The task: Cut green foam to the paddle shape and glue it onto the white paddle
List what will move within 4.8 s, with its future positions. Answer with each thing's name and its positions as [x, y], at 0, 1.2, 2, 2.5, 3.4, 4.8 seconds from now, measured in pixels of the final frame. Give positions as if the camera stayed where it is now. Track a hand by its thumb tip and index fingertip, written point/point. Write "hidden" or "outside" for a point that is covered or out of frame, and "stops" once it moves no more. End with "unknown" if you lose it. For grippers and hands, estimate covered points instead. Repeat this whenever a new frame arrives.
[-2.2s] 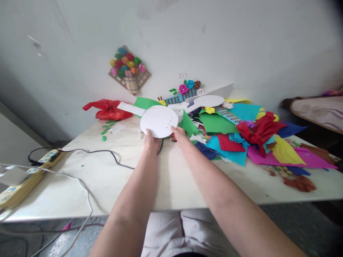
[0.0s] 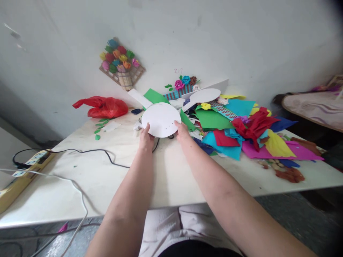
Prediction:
white paddle with green foam backing: [160, 119] [161, 122] [156, 112] [149, 116] [137, 117] [136, 109]
left hand: [150, 124]/[148, 122] [151, 127]/[148, 122] [155, 126]/[151, 120] [144, 126]/[140, 122] [145, 125]/[142, 123] [154, 124]/[151, 122]

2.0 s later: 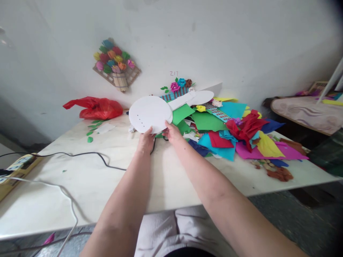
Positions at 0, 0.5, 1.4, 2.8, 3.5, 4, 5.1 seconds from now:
white paddle with green foam backing: [152, 114] [144, 117] [132, 119] [132, 110] [129, 112] [128, 112] [125, 118]
left hand: [151, 127]/[147, 122] [140, 128]/[136, 124] [140, 127]/[138, 125] [150, 125]/[147, 124] [143, 126]/[143, 125] [145, 126]/[145, 125] [141, 126]/[138, 126]

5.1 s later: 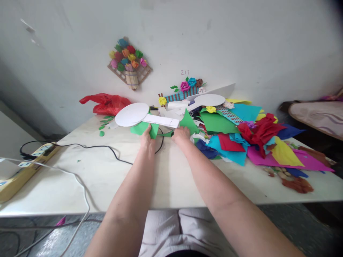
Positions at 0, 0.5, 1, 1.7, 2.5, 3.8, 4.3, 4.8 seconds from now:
white paddle with green foam backing: [135, 115] [132, 118] [129, 119] [130, 120] [136, 120] [132, 116] [136, 119] [138, 117]
right hand: [174, 136]/[172, 131] [178, 133]/[177, 131] [173, 133]/[174, 131] [174, 139]/[177, 137] [169, 138]/[176, 138] [166, 136]/[173, 136] [167, 134]/[169, 135] [168, 133]/[172, 134]

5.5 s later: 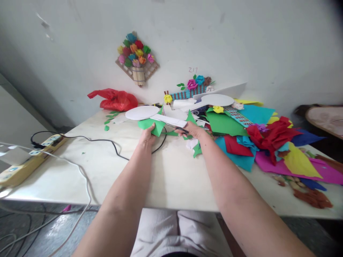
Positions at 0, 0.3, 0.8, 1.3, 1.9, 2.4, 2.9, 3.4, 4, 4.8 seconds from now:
right hand: [174, 133]/[175, 130] [174, 131]/[176, 131] [174, 131]/[178, 131] [174, 132]/[177, 131] [173, 132]/[177, 131] [172, 131]/[177, 130] [173, 132]/[177, 131] [170, 128]/[174, 129] [169, 128]/[172, 130] [179, 128]/[188, 130]

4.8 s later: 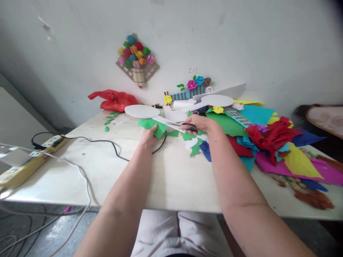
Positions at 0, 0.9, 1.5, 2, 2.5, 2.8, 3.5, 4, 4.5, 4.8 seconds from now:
black-handled scissors: [184, 125] [183, 128] [177, 127] stops
right hand: [179, 128]/[188, 130] [175, 131]/[186, 132] [171, 127]/[176, 132] [169, 129]/[176, 132] stops

